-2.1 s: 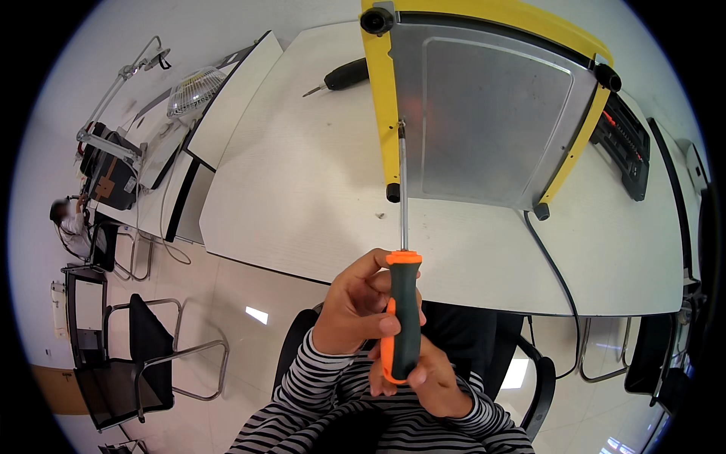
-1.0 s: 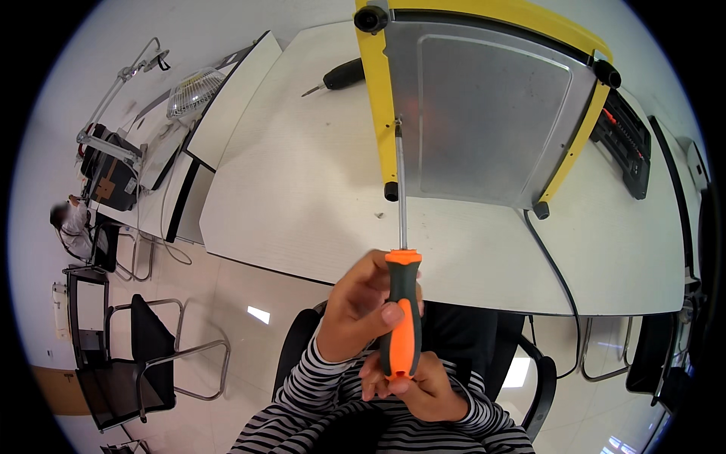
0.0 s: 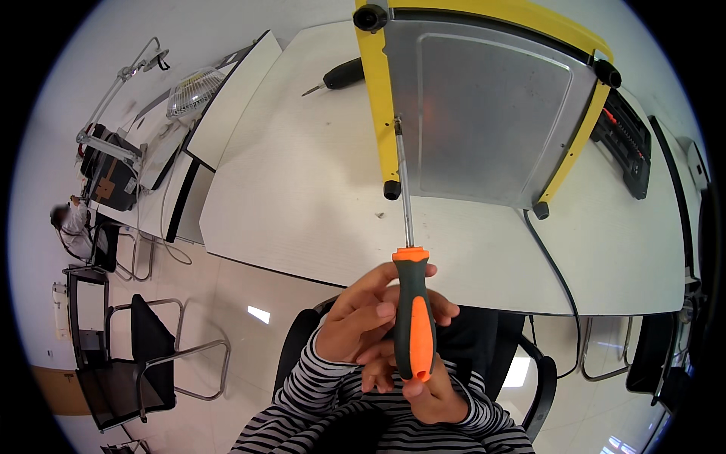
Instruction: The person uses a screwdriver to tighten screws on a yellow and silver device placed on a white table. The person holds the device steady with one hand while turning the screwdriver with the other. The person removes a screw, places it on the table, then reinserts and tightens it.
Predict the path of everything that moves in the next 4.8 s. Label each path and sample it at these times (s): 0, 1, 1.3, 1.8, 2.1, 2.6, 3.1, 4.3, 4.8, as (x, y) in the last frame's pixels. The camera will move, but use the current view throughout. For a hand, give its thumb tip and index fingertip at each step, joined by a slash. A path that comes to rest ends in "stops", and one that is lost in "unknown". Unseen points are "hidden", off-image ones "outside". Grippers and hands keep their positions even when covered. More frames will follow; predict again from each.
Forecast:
orange and dark green screwdriver: (412, 275) (401, 274) (390, 272) (400, 273) (396, 270) (405, 272) (398, 270) (406, 266) (407, 267)
left hand: (390, 299)/(424, 262) (377, 306)/(420, 263) (391, 312)/(395, 255) (376, 306)/(423, 275) (403, 305)/(402, 257) (378, 303)/(420, 268) (406, 302)/(419, 264) (389, 325)/(419, 266) (412, 323)/(426, 262)
right hand: (394, 379)/(376, 382) (407, 370)/(353, 373) (393, 370)/(372, 360) (404, 373)/(356, 367) (389, 368)/(380, 353) (411, 374)/(360, 372) (379, 371)/(371, 360) (406, 371)/(369, 376) (383, 377)/(379, 365)

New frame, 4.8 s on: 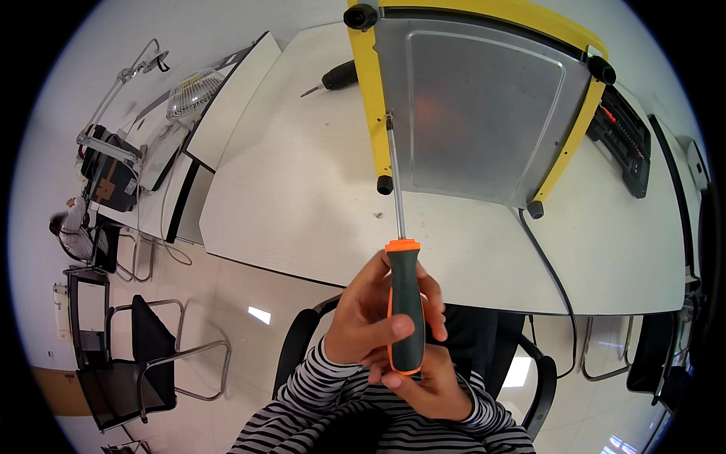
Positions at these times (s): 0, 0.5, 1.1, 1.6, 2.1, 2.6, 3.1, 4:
orange and dark green screwdriver: (403, 267) (394, 266) (383, 267) (378, 266) (381, 266) (392, 268) (395, 267) (406, 267)
left hand: (407, 323)/(421, 261) (390, 313)/(417, 255) (354, 308)/(398, 248) (369, 303)/(398, 244) (376, 317)/(379, 235) (361, 310)/(410, 271) (389, 322)/(420, 266) (389, 338)/(428, 271)
right hand: (380, 377)/(376, 365) (382, 374)/(368, 365) (396, 365)/(355, 364) (368, 371)/(364, 365) (361, 375)/(365, 365) (368, 376)/(355, 370) (395, 376)/(353, 367) (395, 377)/(367, 358)

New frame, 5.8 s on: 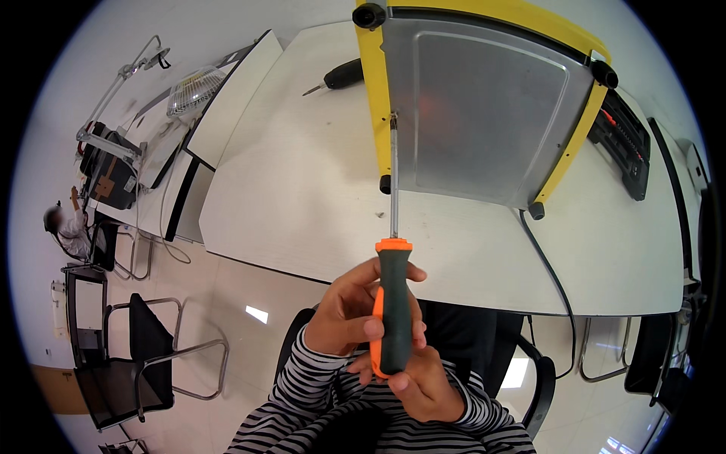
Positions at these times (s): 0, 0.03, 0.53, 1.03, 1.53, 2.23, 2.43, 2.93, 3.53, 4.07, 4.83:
orange and dark green screwdriver: (394, 267) (392, 266) (400, 261) (408, 255) (394, 249) (492, 294) (491, 296) (529, 317) (527, 300) (525, 301) (509, 301)
left hand: (380, 326)/(416, 269) (381, 325)/(413, 270) (382, 291)/(419, 258) (393, 251)/(431, 260) (339, 176)/(355, 175) (408, 198)/(380, 144) (439, 238)/(398, 174) (469, 299)/(450, 233) (503, 302)/(514, 269) (506, 302)/(515, 270) (502, 267)/(510, 281)
right hand: (376, 376)/(366, 372) (377, 375)/(368, 370) (382, 366)/(369, 358) (392, 342)/(431, 312) (428, 330)/(459, 303) (459, 330)/(475, 307) (469, 328)/(486, 305) (514, 341)/(544, 323) (511, 332)/(540, 313) (510, 334)/(539, 314) (487, 353)/(530, 325)

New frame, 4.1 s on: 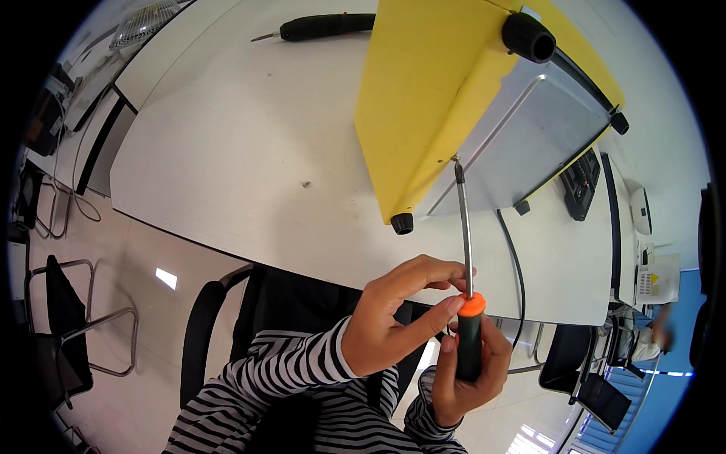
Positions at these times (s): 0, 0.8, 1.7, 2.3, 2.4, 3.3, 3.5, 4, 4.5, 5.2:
orange and dark green screwdriver: (470, 304) (455, 304) (440, 293) (459, 288) (467, 291) (459, 287) (458, 336) (510, 333) (505, 324) (504, 320)
left hand: (452, 304)/(464, 271) (458, 269)/(461, 284) (433, 245)/(456, 267) (352, 195)/(394, 221) (354, 184)/(392, 212) (381, 202)/(406, 235) (385, 208)/(411, 240) (397, 224)/(425, 253) unknown
right hand: (446, 335)/(481, 317) (421, 354)/(473, 329) (431, 359)/(452, 319) (447, 331)/(473, 321) (462, 334)/(479, 331) (466, 380)/(514, 354) (497, 407)/(517, 372) (522, 406)/(541, 375) (518, 400)/(537, 369) (515, 399)/(543, 364)

